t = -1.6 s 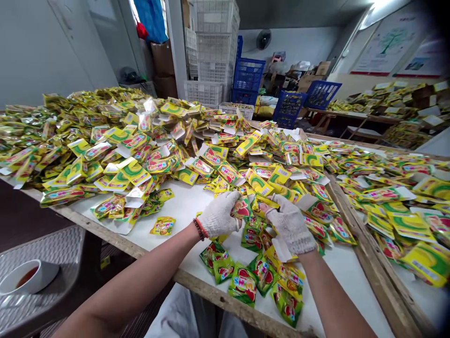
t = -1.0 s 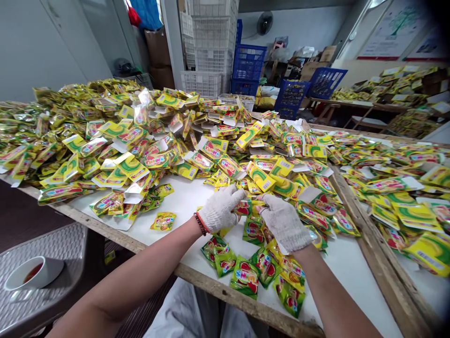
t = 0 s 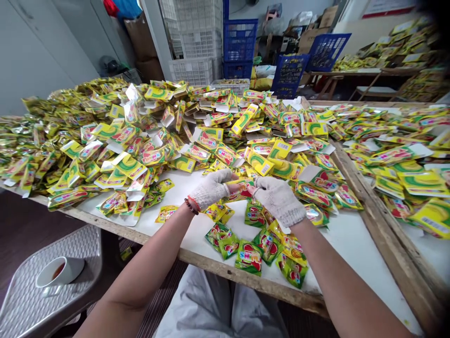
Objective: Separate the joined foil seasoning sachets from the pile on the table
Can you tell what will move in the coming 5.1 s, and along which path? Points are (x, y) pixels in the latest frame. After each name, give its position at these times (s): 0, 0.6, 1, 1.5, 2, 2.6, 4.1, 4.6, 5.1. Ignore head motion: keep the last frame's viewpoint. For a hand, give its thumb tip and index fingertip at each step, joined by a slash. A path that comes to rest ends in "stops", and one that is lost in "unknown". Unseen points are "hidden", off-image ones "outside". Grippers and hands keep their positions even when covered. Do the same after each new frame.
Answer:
yellow snack carton: (197, 153) (197, 153) (197, 153) (197, 153) hidden hidden (242, 198) (243, 201) (238, 192)
bunch of green foil sachets: hidden hidden hidden (249, 188) (254, 183) (259, 182) (260, 196) (260, 199) (260, 188)
left hand: (238, 185)/(236, 179) (212, 203)/(212, 205) (234, 172)/(230, 180) (244, 183)/(238, 187) (204, 159)/(210, 152) unknown
right hand: (249, 188)/(255, 194) (254, 209)/(251, 203) (253, 200)/(253, 200) (249, 184)/(252, 181) (254, 181)/(254, 171) (258, 180)/(254, 174) (261, 192)/(255, 188) (259, 196)/(255, 194) (266, 182)/(266, 183)

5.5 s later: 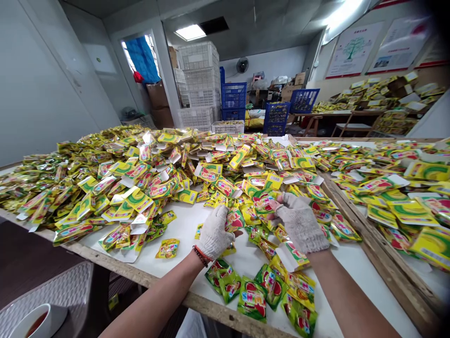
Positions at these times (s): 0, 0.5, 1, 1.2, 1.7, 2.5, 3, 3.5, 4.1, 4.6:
yellow snack carton: (234, 220) (235, 222) (237, 222) (235, 224) (239, 229) (355, 156) hidden hidden hidden hidden
bunch of green foil sachets: (266, 206) (254, 220) (253, 216) (250, 219) hidden hidden hidden hidden hidden hidden
left hand: (236, 229)/(230, 213) (237, 232)/(231, 216) (239, 232)/(233, 215) (236, 231)/(232, 216) (238, 237)/(235, 212) (226, 201)/(223, 197) (223, 209)/(220, 205) (222, 220)/(218, 213) (226, 207)/(223, 209) (238, 210)/(232, 212)
right hand: (266, 203)/(274, 205) (259, 218)/(265, 221) (253, 215)/(255, 221) (253, 219)/(252, 225) (239, 227)/(248, 235) (334, 184)/(314, 191) (269, 216)/(275, 221) unknown

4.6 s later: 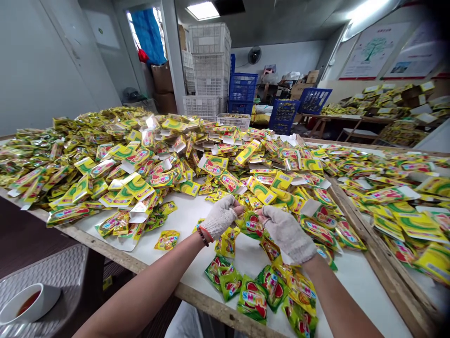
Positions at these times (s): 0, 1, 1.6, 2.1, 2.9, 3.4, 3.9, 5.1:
yellow snack carton: (230, 181) (243, 197) (245, 227) (245, 219) (245, 218) (246, 220) (320, 177) hidden
bunch of green foil sachets: (250, 223) (272, 209) (261, 222) (261, 216) hidden hidden hidden hidden
left hand: (245, 208)/(238, 209) (240, 192)/(243, 189) (239, 232)/(248, 212) (243, 229)/(242, 206) (247, 221)/(240, 197) (246, 217)/(242, 208) (232, 191)/(231, 185) (229, 198)/(231, 195)
right hand: (262, 215)/(258, 218) (271, 206)/(267, 201) (260, 217)/(259, 218) (262, 212)/(261, 211) (252, 221)/(258, 228) (254, 221)/(261, 226) (333, 193)/(310, 197) (265, 206)/(261, 200)

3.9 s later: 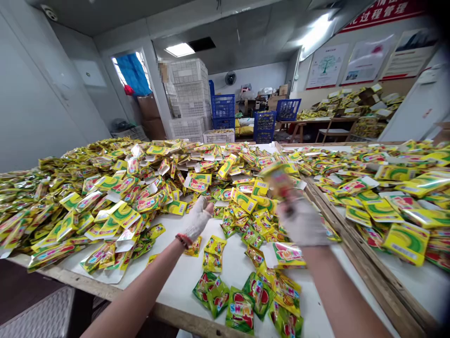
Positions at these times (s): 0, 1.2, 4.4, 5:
left hand: (213, 206)/(213, 201) (215, 213)/(216, 209) (217, 239)/(226, 225) (223, 243)/(227, 226)
right hand: (292, 195)/(277, 201) (246, 215)/(243, 210) (239, 227)/(240, 227) (239, 229)/(240, 235)

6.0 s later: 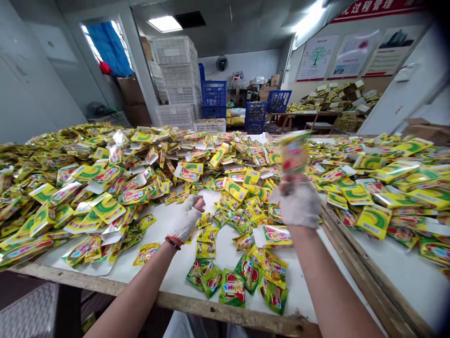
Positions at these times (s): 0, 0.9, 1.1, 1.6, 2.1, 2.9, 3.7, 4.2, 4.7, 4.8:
yellow snack carton: (190, 172) (190, 172) (190, 172) (190, 172) (189, 168) (218, 211) (226, 217) (225, 217) (342, 143) (413, 135)
bunch of yellow foil sachets: hidden hidden (245, 215) (233, 211) (239, 207) hidden (238, 213) hidden hidden hidden
left hand: (206, 202)/(206, 202) (240, 225)/(237, 224) (230, 214)/(227, 216) (231, 209)/(224, 206) (194, 177)/(199, 170) (216, 225)/(219, 202) (221, 227)/(220, 210) (226, 223)/(219, 204) (221, 198)/(218, 200) (218, 203)/(216, 203)
right hand: (297, 180)/(282, 181) (255, 218)/(255, 210) (256, 216)/(255, 212) (235, 209)/(238, 209) (241, 204)/(239, 198) unknown

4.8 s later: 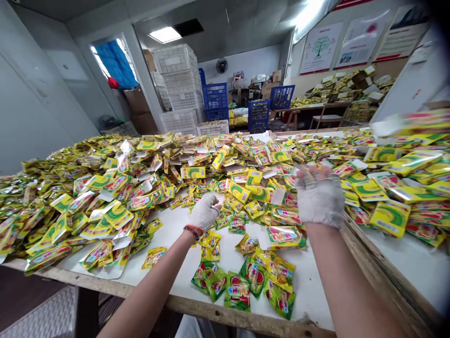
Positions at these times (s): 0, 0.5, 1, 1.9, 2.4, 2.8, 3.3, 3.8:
yellow carton with green swirl: (238, 192) (238, 192) (238, 192) (242, 195) (225, 189) (217, 218) (227, 219) (232, 221)
bunch of green and yellow foil sachets: hidden hidden (229, 213) (261, 194) (249, 203) (234, 212) (241, 212) (242, 214)
left hand: (220, 205)/(218, 205) (225, 201)/(221, 202) (219, 208)/(216, 212) (238, 201)/(244, 192) (225, 187)/(222, 188) (211, 222)/(212, 218) (218, 229)/(221, 210) (224, 232)/(228, 211)
right hand: (315, 171)/(307, 166) (236, 232)/(238, 219) (229, 215)/(228, 211) (257, 193)/(256, 190) (249, 197)/(247, 193) (237, 219)/(230, 217) (242, 208)/(242, 205) (242, 212)/(241, 210)

